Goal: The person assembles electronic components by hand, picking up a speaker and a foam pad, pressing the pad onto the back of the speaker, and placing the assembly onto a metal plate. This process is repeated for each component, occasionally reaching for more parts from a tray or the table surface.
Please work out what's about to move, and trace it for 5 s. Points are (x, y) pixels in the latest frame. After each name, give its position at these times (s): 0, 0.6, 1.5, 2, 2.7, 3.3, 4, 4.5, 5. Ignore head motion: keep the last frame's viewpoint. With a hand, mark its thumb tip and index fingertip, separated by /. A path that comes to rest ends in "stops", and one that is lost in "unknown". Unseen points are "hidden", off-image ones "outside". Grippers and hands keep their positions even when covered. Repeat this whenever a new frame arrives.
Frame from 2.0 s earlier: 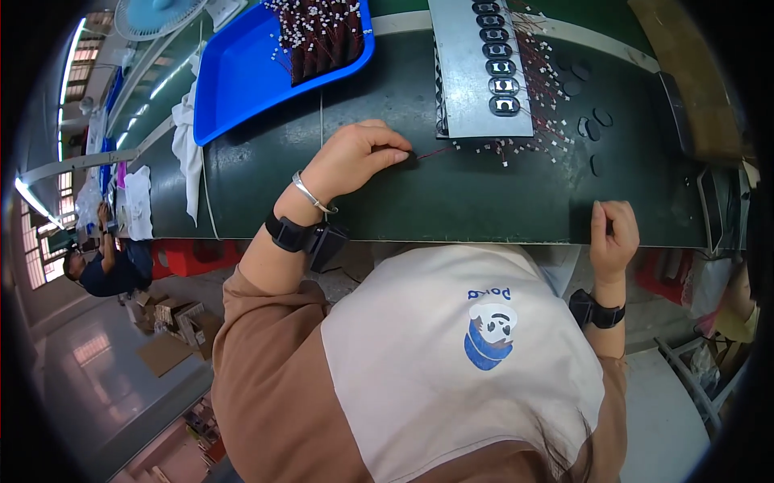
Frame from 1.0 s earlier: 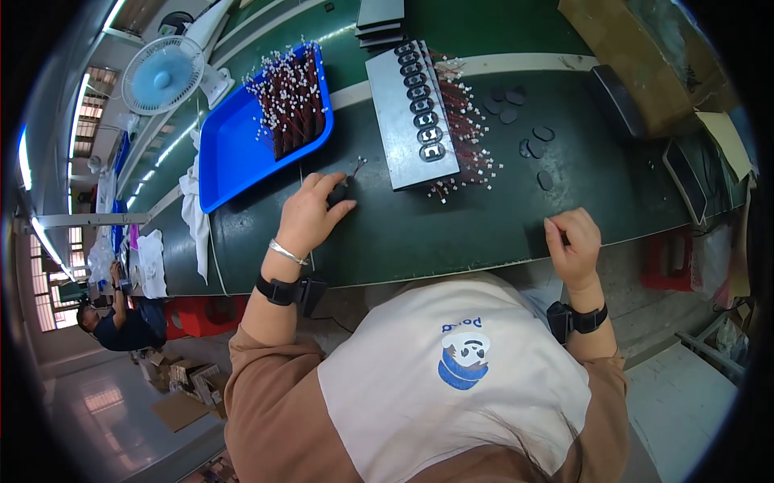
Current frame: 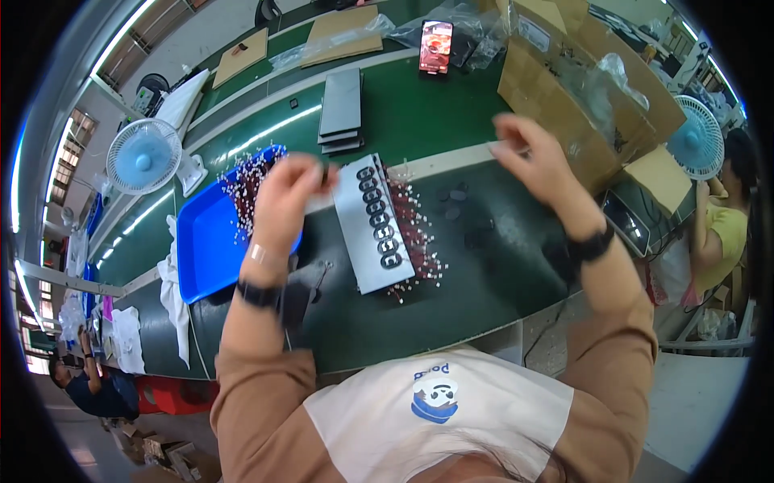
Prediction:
black oval speaker with red wire: (324, 176) (308, 355) (358, 370) (441, 351) (436, 363) stops
left hand: (318, 171)/(322, 173) (296, 348)/(303, 345) (352, 366)/(361, 358) (434, 345)/(441, 342) (438, 367)/(446, 358) (436, 371)/(444, 358) (440, 371)/(445, 360) (439, 368)/(443, 361) (438, 372)/(439, 364)
right hand: (498, 151)/(500, 127) (438, 42)/(456, 40) (504, 352)/(499, 306) (453, 372)/(458, 350) (457, 365)/(459, 364) (455, 366)/(458, 365) (454, 368)/(455, 366) stops

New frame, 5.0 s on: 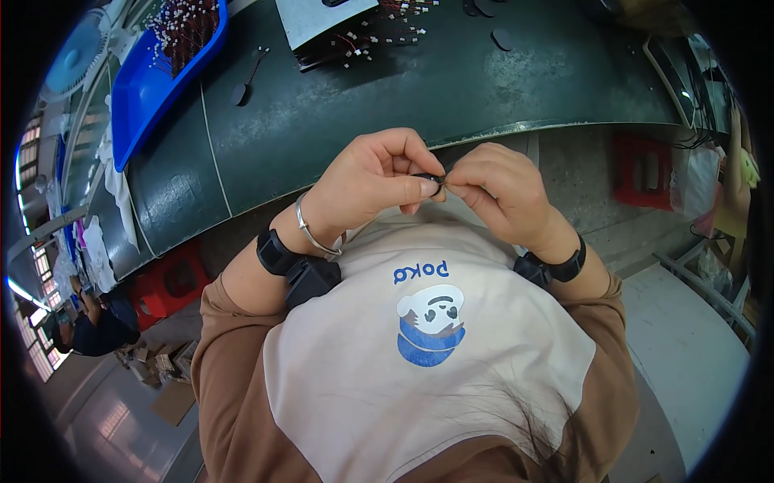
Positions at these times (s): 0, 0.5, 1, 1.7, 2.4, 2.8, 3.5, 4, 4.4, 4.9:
black oval speaker with red wire: (427, 184) (425, 187) (437, 180) (408, 175) (410, 138) (422, 161) (394, 140) (419, 137) (422, 135) (426, 139)
black oval foam pad: (502, 40) (502, 40) (502, 40) (509, 40) (448, 117) (442, 140) (441, 138) (424, 136) stops
left hand: (432, 186)/(435, 174) (428, 190)/(429, 175) (436, 173)/(443, 148) (391, 176)/(423, 157) (394, 137)/(421, 110) (405, 162)/(429, 136) (383, 138)/(408, 116) (402, 134)/(422, 113) (407, 134)/(417, 120) (408, 134)/(420, 122)
right hand: (455, 189)/(457, 182) (452, 194)/(451, 189) (451, 198)/(450, 163) (515, 55)/(512, 24) (456, 139)/(455, 101) (445, 159)/(440, 121) (448, 167)/(442, 115) (426, 170)/(420, 114) (432, 164)/(422, 110) (433, 165)/(426, 115)

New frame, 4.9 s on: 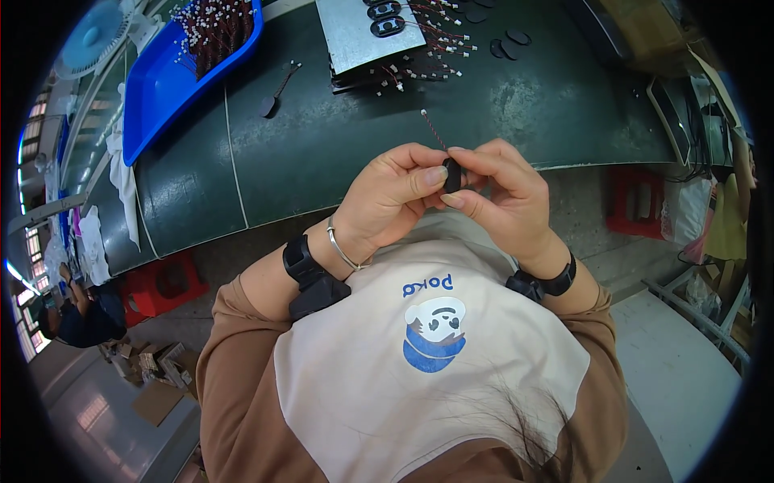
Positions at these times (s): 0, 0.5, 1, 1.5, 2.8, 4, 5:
black oval speaker with red wire: (450, 175) (444, 170) (414, 225) hidden (342, 300) (356, 351) (344, 335)
black oval foam pad: (452, 175) (445, 169) hidden hidden (341, 302) (351, 352) (343, 336)
left hand: (435, 170)/(446, 158) (437, 178)/(446, 160) (407, 236)/(402, 219) (416, 289)/(411, 275) (341, 311)/(333, 298) (343, 360)/(342, 354) (335, 345)/(334, 339)
right hand: (453, 199)/(452, 154) (449, 185)/(450, 150) (417, 243)/(431, 233) (431, 304)/(441, 288) (354, 302)/(351, 277) (443, 188)/(343, 176) (427, 226)/(354, 204)

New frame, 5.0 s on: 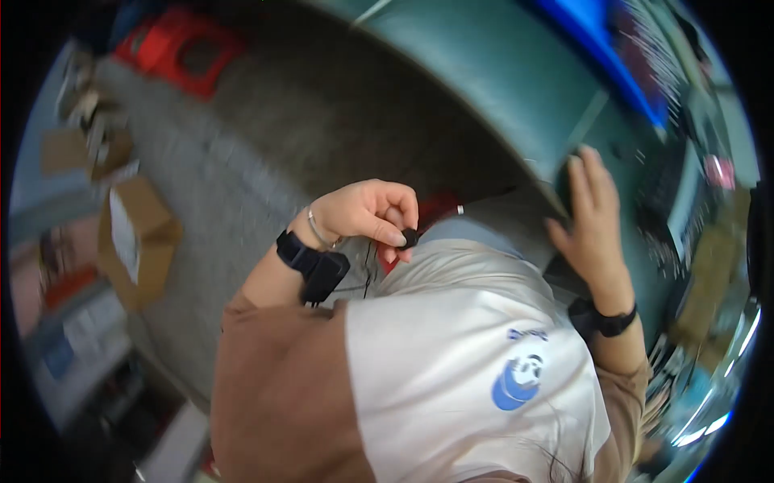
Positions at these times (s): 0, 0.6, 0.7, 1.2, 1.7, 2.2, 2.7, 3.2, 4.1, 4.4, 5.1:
black oval speaker with red wire: (408, 238) (594, 128) (591, 127) (602, 132) stops
black oval speaker with red wire: hidden (674, 148) (674, 148) hidden hidden hidden (676, 246) (577, 241) (590, 270) (593, 278) (586, 276)
black oval foam pad: (408, 238) (594, 128) (591, 127) (602, 132) stops
left hand: (399, 239)/(401, 232) (587, 123)/(583, 115) (582, 118)/(578, 109) (687, 137)/(690, 125) (674, 94)/(668, 86) (663, 50)/(652, 43) (688, 218)/(681, 214) (585, 241)/(575, 227) (598, 270)/(592, 270) (616, 285)/(611, 286) (607, 288)/(608, 286)
right hand: (562, 222)/(571, 163) (592, 326)/(611, 312) (595, 332)/(611, 321) (588, 338)/(598, 336) (557, 325)/(558, 325) (552, 334)/(553, 333) (549, 331)/(548, 329) (536, 346)/(540, 336) (586, 334)/(595, 323) (603, 311)/(620, 300) (606, 297)/(614, 298)

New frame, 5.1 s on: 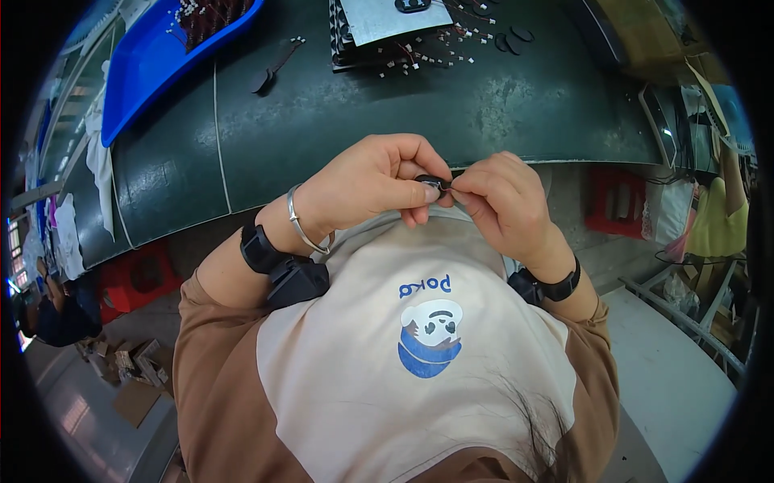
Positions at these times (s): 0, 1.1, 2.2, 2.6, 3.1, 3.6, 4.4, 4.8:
black oval speaker with red wire: (431, 185) (435, 192) (454, 178) (433, 162) (426, 155) (430, 123) (433, 117) (436, 115)
black oval foam pad: (513, 43) (513, 43) (513, 43) (513, 43) (511, 51) (479, 119) (461, 117) (448, 113)
left hand: (435, 190)/(445, 179) (440, 196)/(449, 186) (450, 170)/(458, 151) (429, 154)/(449, 149) (414, 154)/(443, 149) (423, 117)/(448, 113) (421, 110)/(446, 108) (419, 106)/(447, 108)
right hand: (460, 192)/(464, 186) (467, 201)/(471, 199) (460, 192)/(469, 165) (488, 136)/(494, 97) (523, 66)/(515, 40) (470, 138)/(480, 98) (455, 145)/(462, 97) (441, 137)/(451, 91)

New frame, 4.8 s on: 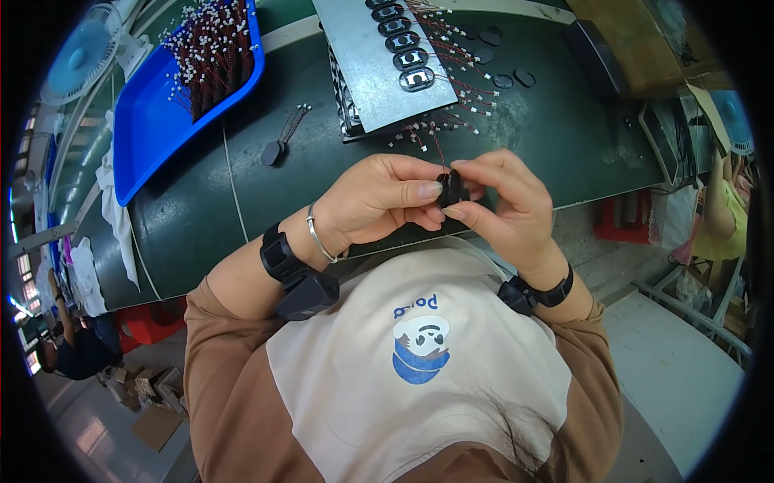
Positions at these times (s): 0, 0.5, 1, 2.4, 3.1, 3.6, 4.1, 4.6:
black oval speaker with red wire: (444, 190) (443, 190) (443, 192) (430, 259) (260, 155) (270, 156) (282, 158) (282, 158)
black oval speaker with red wire: outside outside outside outside outside outside (377, 60) (446, 222)
black oval foam pad: (455, 188) (447, 190) (447, 192) (430, 255) (263, 154) (271, 155) (282, 158) (282, 158)
left hand: (428, 184)/(453, 177) (431, 181)/(452, 178) (438, 186)/(453, 183) (424, 246)/(422, 234) (266, 145)/(263, 141) outside (362, 50)/(369, 42) (441, 217)/(451, 211)
right hand: (449, 210)/(457, 167) (446, 213)/(453, 170) (445, 211)/(452, 172) (434, 249)/(441, 233) (506, 149)/(507, 142) (508, 150)/(507, 145) (517, 163)/(519, 149) (469, 231)/(473, 213)

